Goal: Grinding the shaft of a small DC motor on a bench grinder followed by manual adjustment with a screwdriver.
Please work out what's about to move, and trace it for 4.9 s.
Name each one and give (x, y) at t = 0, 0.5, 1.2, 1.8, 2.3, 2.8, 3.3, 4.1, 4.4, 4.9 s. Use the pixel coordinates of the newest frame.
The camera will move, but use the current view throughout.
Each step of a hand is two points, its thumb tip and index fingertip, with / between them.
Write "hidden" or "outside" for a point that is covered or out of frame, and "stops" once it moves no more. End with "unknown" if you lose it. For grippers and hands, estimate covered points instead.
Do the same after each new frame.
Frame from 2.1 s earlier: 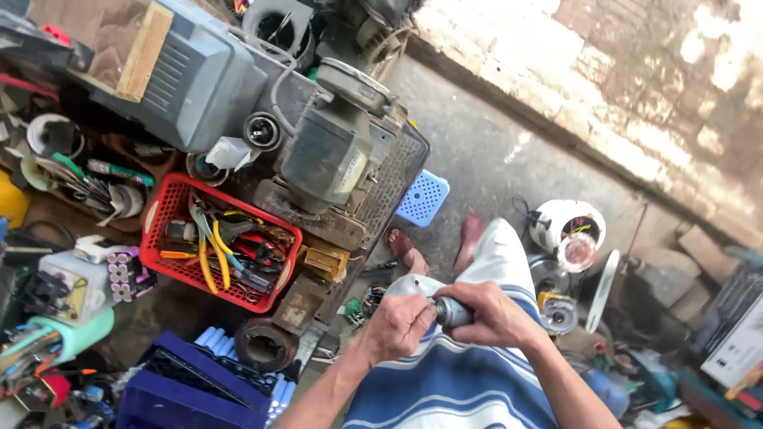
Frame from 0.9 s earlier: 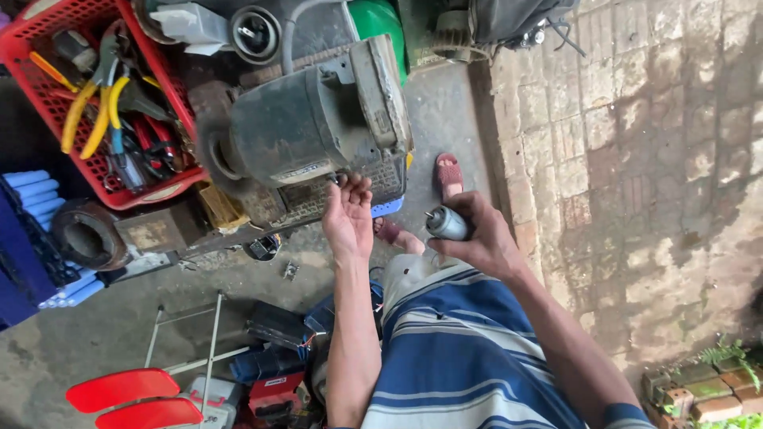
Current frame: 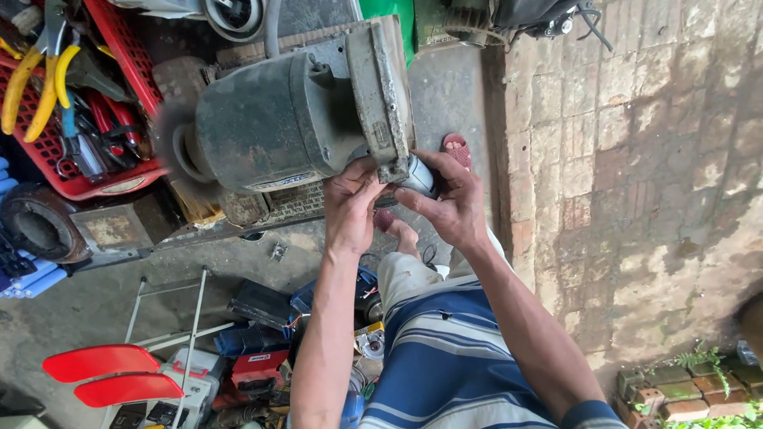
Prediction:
left hand: (390, 163)/(393, 153) (386, 162)/(386, 153) (389, 165)/(383, 153) (385, 169)/(378, 151) (384, 170)/(382, 154) (377, 168)/(374, 155) stops
right hand: (395, 196)/(412, 155) (399, 191)/(416, 151) (392, 195)/(406, 152) (397, 196)/(413, 154) (402, 198)/(428, 158) (404, 190)/(423, 154) (400, 202)/(421, 155) (403, 197)/(434, 162) stops

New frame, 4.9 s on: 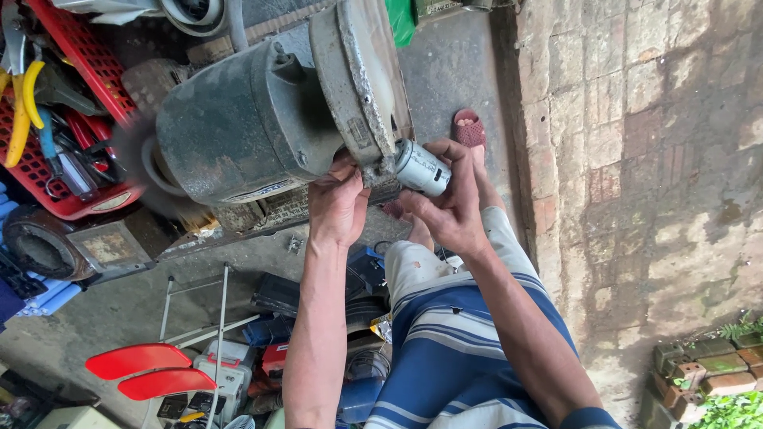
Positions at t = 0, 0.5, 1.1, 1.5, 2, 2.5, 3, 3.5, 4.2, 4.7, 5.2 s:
left hand: (369, 160)/(365, 142) (369, 161)/(362, 138) (388, 163)/(379, 135) (413, 182)/(392, 145) (413, 181)/(390, 144) (408, 178)/(387, 146) (416, 181)/(397, 148) (418, 176)/(400, 134) (416, 174)/(396, 137) (411, 175)/(389, 135) (411, 180)/(386, 138)
right hand: (406, 191)/(432, 148) (408, 189)/(434, 141) (432, 168)/(413, 177) (411, 193)/(437, 137) (404, 195)/(437, 153) (407, 191)/(430, 145) (405, 202)/(437, 138) (410, 187)/(441, 144) (409, 189)/(433, 142) (406, 192)/(439, 150) (412, 195)/(442, 150)

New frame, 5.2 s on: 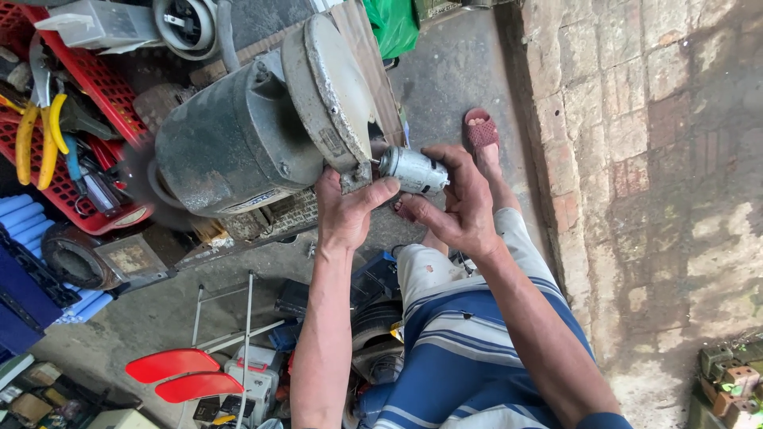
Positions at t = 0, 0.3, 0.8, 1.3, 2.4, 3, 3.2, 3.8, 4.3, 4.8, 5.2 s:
right hand: (405, 198)/(431, 153) (401, 196)/(426, 150) (399, 195)/(421, 150) (404, 197)/(410, 162) (400, 194)/(427, 154) (396, 203)/(430, 149) (400, 194)/(429, 157) (402, 198)/(421, 157) (401, 195)/(430, 158) (402, 196)/(427, 156) (406, 197)/(420, 157)

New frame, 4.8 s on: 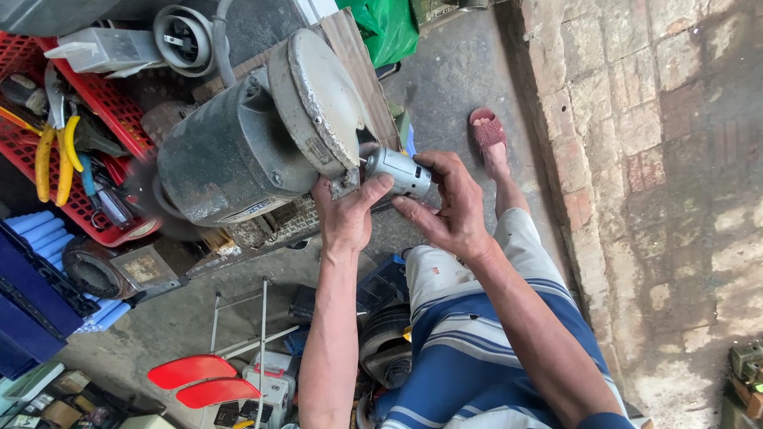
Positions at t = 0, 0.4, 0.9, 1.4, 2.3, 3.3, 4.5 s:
small silver cylindrical DC motor: (399, 173) (398, 173) (400, 175) (399, 175) (399, 176) (377, 204) (375, 187)
left hand: (398, 183)/(371, 149) (399, 180)/(374, 147) (399, 180)/(375, 147) (395, 183)/(372, 149) (394, 178)/(364, 149) (416, 211)/(371, 181) (383, 177)/(367, 162)
right hand: (397, 200)/(419, 160) (400, 201)/(413, 162) (394, 200)/(421, 164) (398, 202)/(415, 162) (394, 203)/(419, 165) (400, 216)/(393, 181) (373, 212)/(382, 184)

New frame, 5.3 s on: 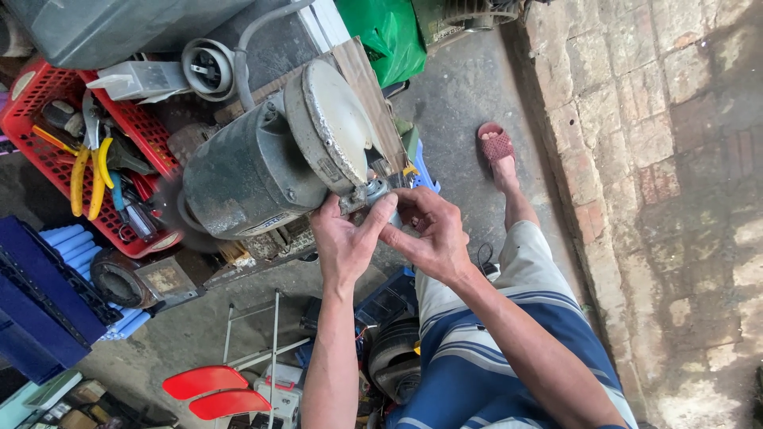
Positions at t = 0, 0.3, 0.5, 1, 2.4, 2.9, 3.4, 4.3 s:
small silver cylindrical DC motor: (384, 201) (385, 217) (390, 219) (389, 206) (406, 186) stops
left hand: (390, 194)/(375, 176) (406, 226)/(381, 189) (414, 226)/(384, 191) (411, 208)/(388, 180) (400, 191)/(381, 153) (398, 189)/(378, 156) (401, 190)/(378, 159) (398, 192)/(375, 163)
right hand: (380, 224)/(391, 198) (383, 242)/(390, 197) (387, 240)/(392, 194) (389, 238)/(412, 199) (409, 209)/(426, 170) (418, 204)/(429, 166) (408, 206)/(429, 174) (401, 215)/(428, 171)

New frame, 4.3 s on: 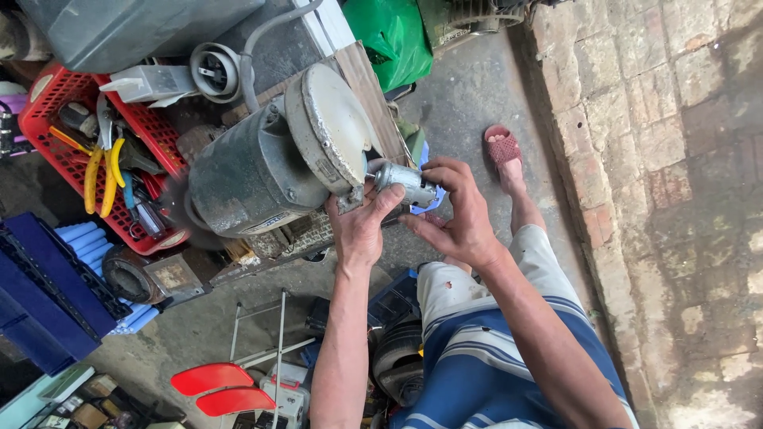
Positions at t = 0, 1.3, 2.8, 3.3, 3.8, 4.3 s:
small silver cylindrical DC motor: (407, 185) (406, 185) (381, 199) (381, 198) (378, 200) (396, 238)
left hand: (399, 192)/(377, 164) (405, 189)/(382, 162) (393, 201)/(373, 178) (395, 196)/(373, 177) (398, 199)/(376, 179) (417, 246)/(385, 222)
right hand: (401, 215)/(428, 171) (407, 207)/(428, 172) (385, 228)/(390, 193) (384, 226)/(389, 193) (382, 228)/(387, 194) (397, 264)/(390, 211)

